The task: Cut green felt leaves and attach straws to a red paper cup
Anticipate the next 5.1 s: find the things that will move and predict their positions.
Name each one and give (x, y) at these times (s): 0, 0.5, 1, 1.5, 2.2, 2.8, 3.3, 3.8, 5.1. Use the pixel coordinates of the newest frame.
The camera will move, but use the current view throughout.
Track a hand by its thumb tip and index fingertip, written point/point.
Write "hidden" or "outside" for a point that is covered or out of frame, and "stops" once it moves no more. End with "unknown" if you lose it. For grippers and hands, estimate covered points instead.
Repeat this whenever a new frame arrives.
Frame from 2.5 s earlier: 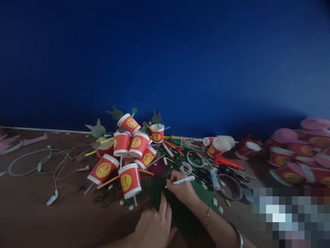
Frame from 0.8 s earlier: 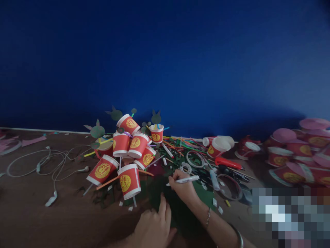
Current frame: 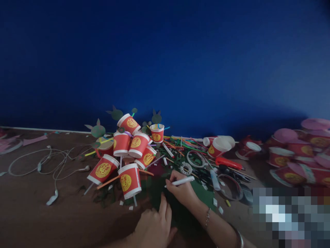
white marker pen: (180, 182) (178, 182) (179, 182) (181, 179) (179, 182) (180, 181) (180, 181) (188, 175) (181, 177)
right hand: (168, 181)/(173, 185) (166, 182)/(171, 186) (166, 182)/(171, 186) (168, 178)/(173, 184) (168, 182)/(173, 186) (168, 181)/(174, 185) (168, 182)/(174, 186) (173, 169)/(178, 179) (168, 174)/(173, 180)

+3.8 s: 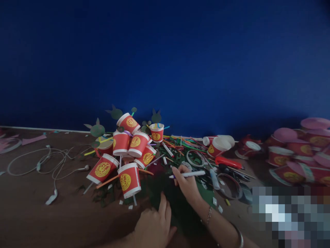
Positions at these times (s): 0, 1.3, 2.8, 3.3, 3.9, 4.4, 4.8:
white marker pen: (188, 174) (181, 176) (183, 177) (178, 177) (177, 178) stops
right hand: (173, 169)/(178, 178) (168, 174)/(172, 180) (171, 174)/(176, 179) (165, 175)/(169, 179) (164, 175)/(168, 180) (163, 177)/(167, 180) (163, 178)/(167, 181)

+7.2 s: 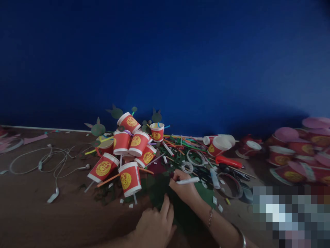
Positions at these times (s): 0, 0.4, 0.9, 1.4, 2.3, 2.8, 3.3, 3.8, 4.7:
white marker pen: (185, 181) (185, 181) (189, 179) (178, 182) (177, 182) (198, 171) (209, 177) (213, 184) (212, 199)
small white marker cap: (165, 160) (165, 160) (165, 160) (165, 160) (165, 160) (165, 160) (165, 160) (170, 165) (180, 175)
left hand: (171, 227)/(170, 203) (172, 227)/(171, 203) (171, 228)/(170, 203) (171, 227)/(170, 204) (171, 226)/(170, 203) (170, 226)/(171, 203) (173, 197)/(174, 197) (166, 160)/(169, 155) (188, 177)/(182, 177)
right hand: (172, 180)/(177, 184) (172, 181)/(177, 185) (173, 173)/(178, 180) (164, 179)/(170, 185) (165, 181)/(170, 186) (186, 161)/(188, 170) (199, 170)/(196, 163) (201, 168)/(197, 162) (195, 181)/(184, 173)

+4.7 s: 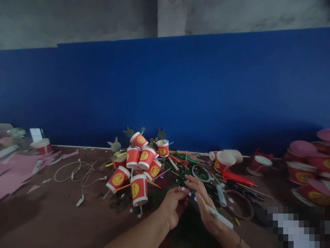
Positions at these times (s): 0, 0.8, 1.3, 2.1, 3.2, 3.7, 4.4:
white marker pen: (211, 211) (175, 169) (175, 169) (175, 169) (175, 169) hidden hidden
dark green felt sheet: (186, 222) (186, 222) (186, 222) (186, 222) (181, 240) (199, 219) (168, 173)
black-handled scissors: hidden hidden hidden hidden (196, 184) (211, 180) (204, 174)
small white marker cap: (185, 190) (184, 171) (184, 171) hidden hidden hidden hidden
thin wooden stick: hidden (191, 184) (196, 192) (196, 192) hidden hidden hidden
left hand: (191, 190)/(186, 191) outside/(192, 242) (193, 244)/(187, 212) (190, 242)/(182, 204) (171, 234)/(175, 194) (187, 211)/(185, 188) (170, 177)/(168, 184)
right hand: (197, 194)/(187, 186) (190, 181)/(186, 181) (213, 189)/(209, 189) (234, 187)/(224, 184) (200, 198)/(196, 187) (203, 177)/(202, 177) (194, 175)/(195, 172)

